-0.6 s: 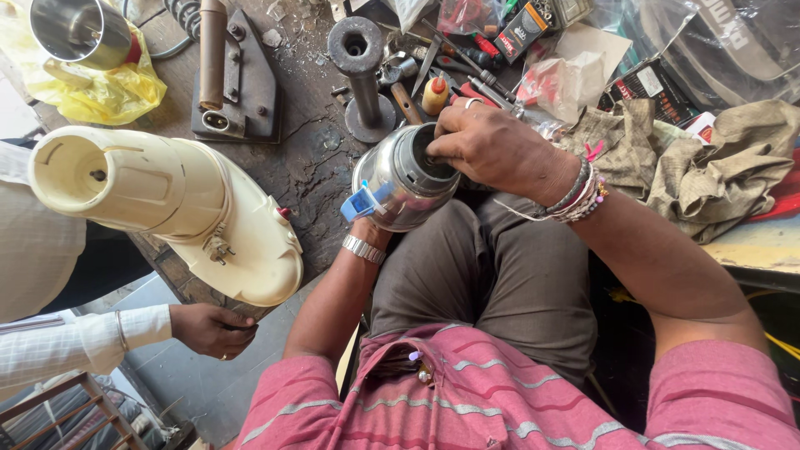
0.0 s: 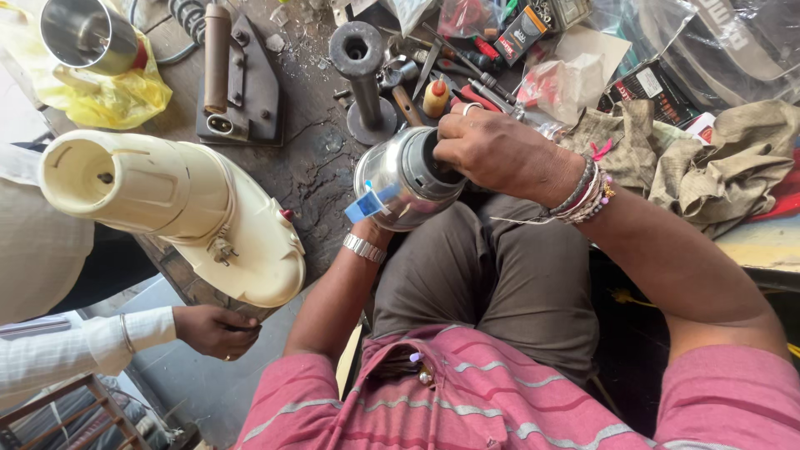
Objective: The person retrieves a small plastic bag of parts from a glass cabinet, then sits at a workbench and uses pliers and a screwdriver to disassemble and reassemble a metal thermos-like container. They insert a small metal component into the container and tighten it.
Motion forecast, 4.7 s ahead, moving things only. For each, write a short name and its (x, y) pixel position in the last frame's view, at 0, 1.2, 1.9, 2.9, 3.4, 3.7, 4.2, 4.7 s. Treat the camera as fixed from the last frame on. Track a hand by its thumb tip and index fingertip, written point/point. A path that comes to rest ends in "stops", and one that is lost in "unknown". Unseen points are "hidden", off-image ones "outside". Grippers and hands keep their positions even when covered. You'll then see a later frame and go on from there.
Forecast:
steel mixer jar with blue handle: (406, 179) (401, 176) (405, 175) (363, 194) (390, 182) (408, 174) (411, 172) (392, 175)
left hand: (405, 161)/(417, 129) (407, 162)/(418, 129) (418, 168)/(427, 126) (363, 182)/(368, 158) (382, 155)/(398, 139) (401, 148)/(420, 131) (406, 146)/(428, 128) (368, 154)/(393, 137)
right hand: (453, 160)/(446, 159) (455, 156)/(455, 142) (446, 162)/(442, 146) (463, 145)/(460, 132) (460, 127)/(464, 120) (446, 157)/(443, 143) (448, 160)/(441, 151) (468, 127)/(469, 115)

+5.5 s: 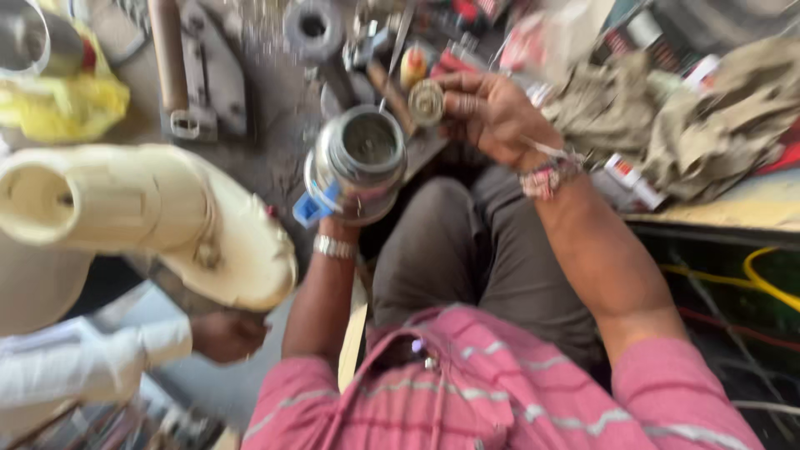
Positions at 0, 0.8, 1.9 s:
steel mixer jar with blue handle: (355, 165) (385, 150) (386, 151)
small round metal coupler: (426, 101) (418, 128) (426, 120)
left hand: (357, 175)/(365, 127) (377, 131)/(400, 96) (369, 132)/(399, 104)
right hand: (449, 103)/(429, 94) (432, 139)/(425, 114) (473, 101)/(440, 68)

